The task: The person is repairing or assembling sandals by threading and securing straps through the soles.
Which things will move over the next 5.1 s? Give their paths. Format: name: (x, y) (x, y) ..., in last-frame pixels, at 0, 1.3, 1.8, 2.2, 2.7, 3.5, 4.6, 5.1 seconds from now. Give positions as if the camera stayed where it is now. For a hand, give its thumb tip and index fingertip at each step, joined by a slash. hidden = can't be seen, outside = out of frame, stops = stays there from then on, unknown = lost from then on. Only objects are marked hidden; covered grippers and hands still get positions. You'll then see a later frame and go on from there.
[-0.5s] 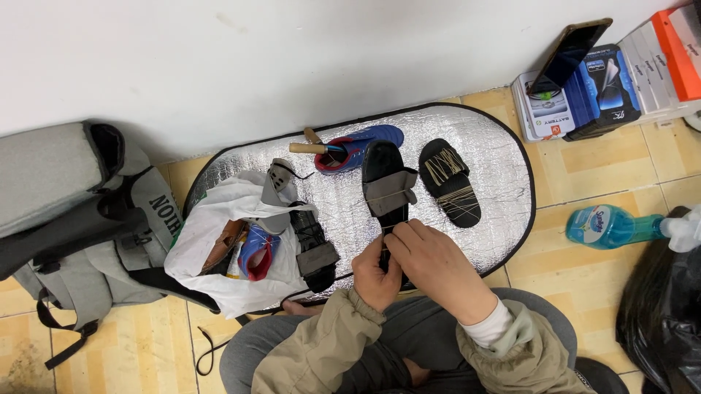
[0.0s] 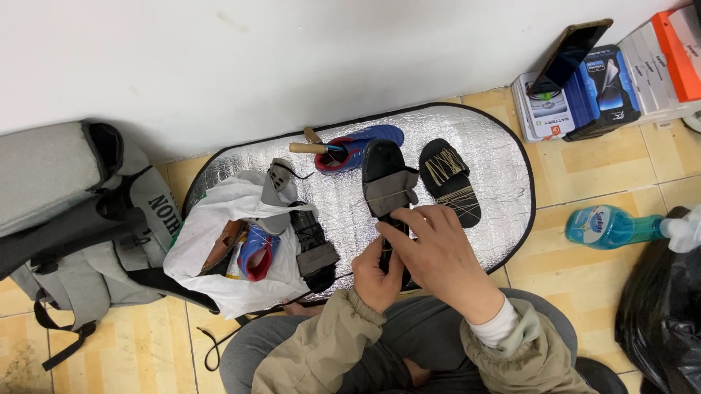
long black lace: (294, 300) (310, 302) (317, 305) (320, 290) (324, 286) (325, 288) (397, 210) (406, 208)
left hand: (392, 249)/(393, 236) (394, 251)/(395, 236) (393, 250)/(395, 234) (391, 249)/(391, 232) (392, 249)/(395, 233) (390, 251)/(391, 235) (392, 239)/(397, 223) (393, 251)/(380, 220)
right hand: (398, 235)/(382, 226) (410, 218)/(412, 219) (403, 239)/(395, 245) (393, 236)/(391, 235) (398, 246)/(394, 238) (409, 244)/(406, 239) (395, 232)/(389, 225) (407, 240)/(399, 207)

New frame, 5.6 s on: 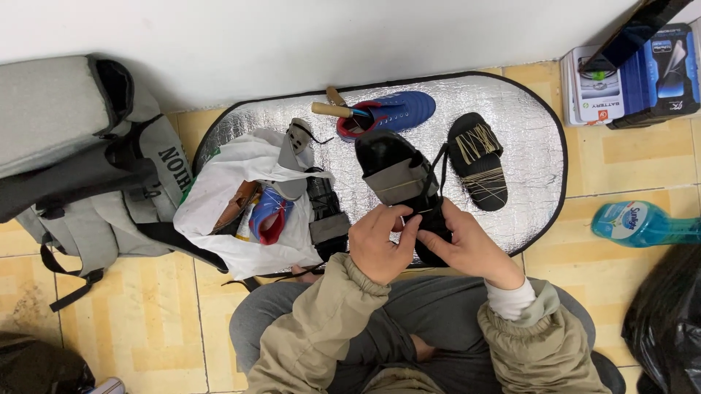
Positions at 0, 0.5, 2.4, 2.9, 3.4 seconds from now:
black sandal with grey strap: (406, 192) (414, 188) (475, 215) (475, 214) (513, 182)
long black lace: (422, 202) (379, 215) hidden hidden (305, 276)
left hand: (419, 218)/(412, 211) (365, 199)/(364, 207) unknown
right hand: (422, 233)/(417, 215) (434, 224)/(428, 208) (484, 252)/(477, 221) (486, 249)/(481, 226) (504, 229)/(505, 190)

